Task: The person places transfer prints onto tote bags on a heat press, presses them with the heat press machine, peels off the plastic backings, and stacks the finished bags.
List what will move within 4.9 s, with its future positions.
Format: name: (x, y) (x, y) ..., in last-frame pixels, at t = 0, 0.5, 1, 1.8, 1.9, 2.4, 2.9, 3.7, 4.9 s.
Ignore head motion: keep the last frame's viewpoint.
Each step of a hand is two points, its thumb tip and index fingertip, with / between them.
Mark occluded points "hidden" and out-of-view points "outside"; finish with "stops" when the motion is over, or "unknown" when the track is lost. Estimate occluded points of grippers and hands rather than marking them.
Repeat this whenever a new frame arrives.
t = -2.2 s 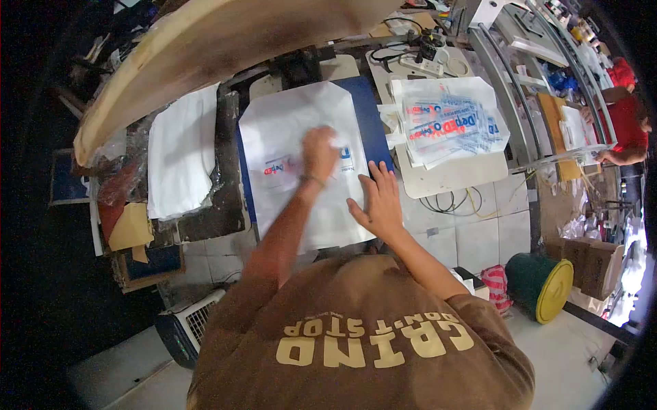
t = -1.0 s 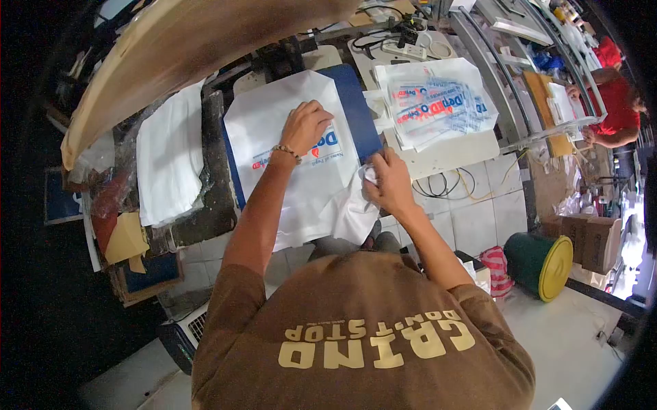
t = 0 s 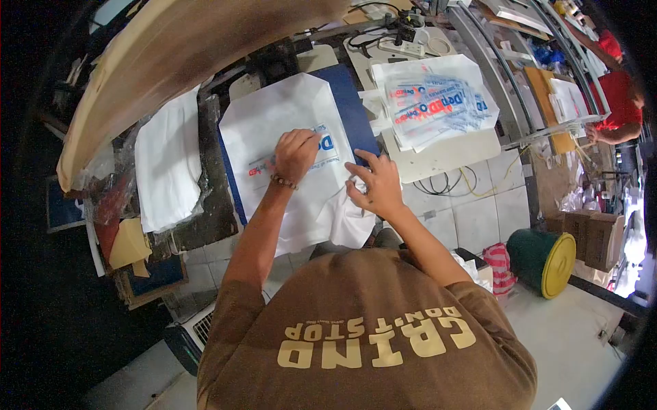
white tote bag: (286, 161) (286, 161) (286, 161) (286, 161) (286, 161) (286, 161) (286, 161) (286, 161) (378, 245)
white wiping cloth: (348, 216) (349, 217) (348, 220) (348, 218) (348, 218) (346, 216) (344, 214) (340, 215) (366, 298)
clear transfer film: (292, 156) (292, 156) (292, 156) (288, 157) (286, 155) (273, 156) (256, 153) (184, 166) hidden
left hand: (316, 139)/(318, 135) (335, 165)/(329, 155) (326, 153)/(324, 153) (302, 132)/(300, 131) (299, 128)/(296, 128) (282, 119)/(280, 119) (264, 109)/(261, 108) (160, 187)/(162, 194) (247, 228)/(252, 221)
right hand: (352, 182)/(350, 165) (352, 182)/(353, 166) (352, 182)/(348, 165) (352, 182)/(348, 166) (352, 182)/(348, 166) (352, 181)/(347, 165) (352, 181)/(347, 166) (356, 190)/(362, 172) (388, 267)/(402, 258)

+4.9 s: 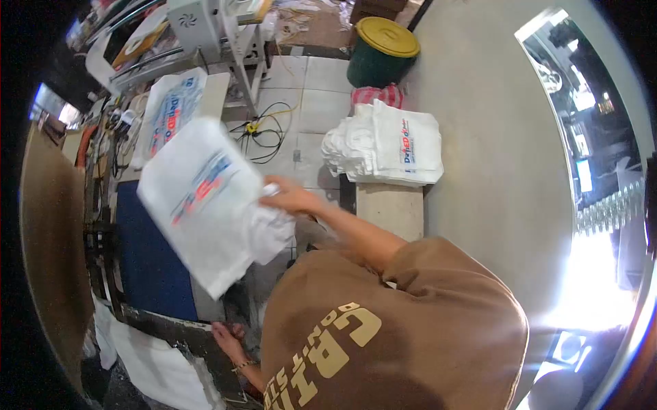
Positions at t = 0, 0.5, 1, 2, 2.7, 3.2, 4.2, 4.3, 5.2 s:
white tote bag: (205, 200) (423, 130) (406, 142) hidden hidden (311, 178) (311, 178) (311, 178) hidden
white wiping cloth: (267, 228) (393, 164) (401, 190) (179, 158) (174, 142) stops
white tote bag: hidden hidden hidden (153, 372) (134, 370) (182, 279) (156, 245) (161, 249) (166, 248)
left hand: (211, 322)/(215, 318) (262, 308)/(259, 311) (251, 261)/(248, 266) (170, 362)/(175, 368) (135, 363)/(134, 366) (165, 306)/(155, 321) (133, 293)/(138, 296) (137, 292)/(142, 296) (176, 219)/(151, 224)
right hand: (259, 200)/(263, 185) (402, 153)/(407, 156) (394, 182)/(397, 182) (143, 145)/(156, 135) (135, 192)/(139, 182) (171, 232)/(177, 221) (206, 238)/(205, 226) (209, 230)/(211, 223) (177, 114)/(179, 98)

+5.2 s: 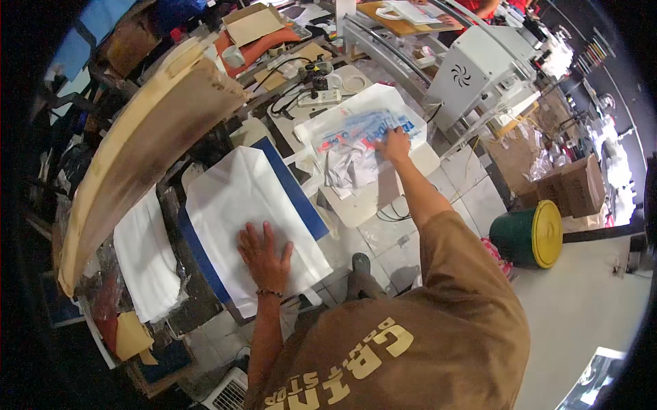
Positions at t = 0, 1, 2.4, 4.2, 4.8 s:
white wiping cloth: (351, 166) (196, 210) (192, 297) stops
clear transfer film: (370, 130) (359, 147) (261, 229) (248, 228) hidden
heat press lid with lever: (144, 149) (144, 149) (144, 149) hidden (188, 334)
left hand: (289, 241)/(266, 220) (190, 243)/(181, 240) (217, 254)/(203, 251) unknown
right hand: (374, 141)/(388, 129) (386, 127)/(389, 123) (278, 207)/(285, 197) unknown

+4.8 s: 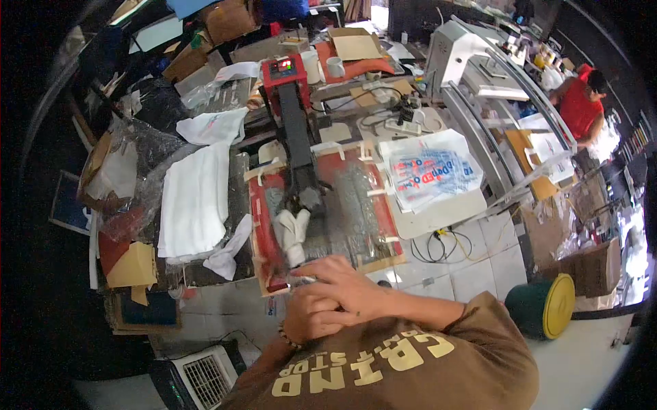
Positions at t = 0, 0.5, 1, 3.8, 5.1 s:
white tote bag: hidden hidden hidden (280, 151) (301, 188)
heat press lid with lever: (323, 210) (317, 213) (321, 212) (256, 123) (279, 101)
left hand: (352, 310)/(347, 301) (332, 292)/(322, 289) (305, 196)/(291, 187) (201, 191)/(198, 185) (252, 241)/(251, 237)
right hand: (319, 311)/(310, 290) (320, 289)/(317, 268) (310, 313)/(328, 294) outside (381, 218)/(380, 210)

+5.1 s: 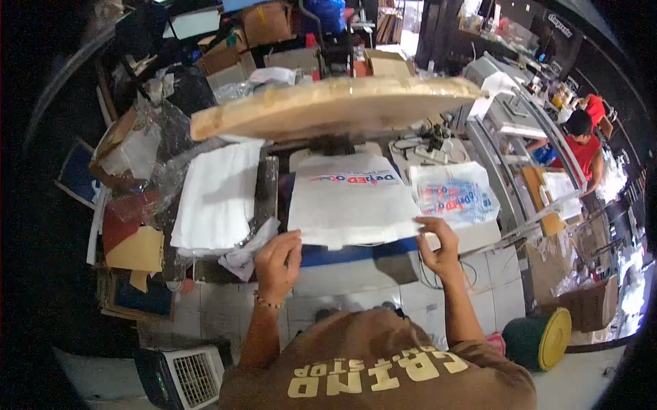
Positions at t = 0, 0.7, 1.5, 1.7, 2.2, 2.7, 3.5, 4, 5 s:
white tote bag: (351, 197) (355, 222) (362, 221) (361, 220) (356, 222) stops
clear transfer film: (354, 179) (357, 213) (362, 212) (360, 215) stops
left hand: (296, 242)/(296, 238) (341, 251)/(335, 240) (353, 221)/(347, 202) (321, 223)/(310, 207) (319, 226)/(303, 213) (321, 226)/(304, 213) stops
right hand: (421, 234)/(422, 226) (394, 266)/(396, 258) (414, 279)/(414, 292) (417, 247)/(423, 246) (394, 222)/(406, 205) stops

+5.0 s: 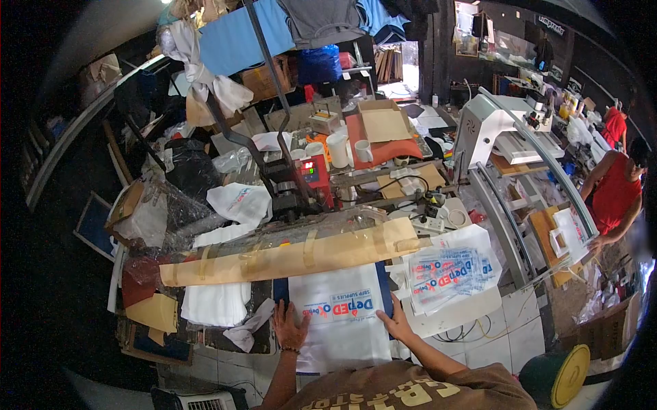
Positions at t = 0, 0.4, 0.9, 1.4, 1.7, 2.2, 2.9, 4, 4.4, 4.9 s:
heat press lid with lever: (293, 247) (293, 247) (293, 247) (293, 247) (293, 247) (293, 247) (287, 245) (232, 334) (236, 334) (246, 331)
left hand: (309, 314)/(291, 302) (309, 315)/(291, 302) (308, 315)/(291, 302) (309, 316)/(291, 302) (308, 315)/(291, 302) (306, 316)/(289, 302) (309, 319)/(293, 302) (302, 346)/(295, 333) stops
right hand: (378, 311)/(392, 291) (378, 311)/(392, 291) (378, 311)/(392, 291) (378, 311)/(392, 290) (396, 309)/(392, 291) (452, 264)/(452, 263) (163, 18)/outside (81, 245)/(95, 196) (78, 240)/(101, 174) (81, 257)/(98, 183)

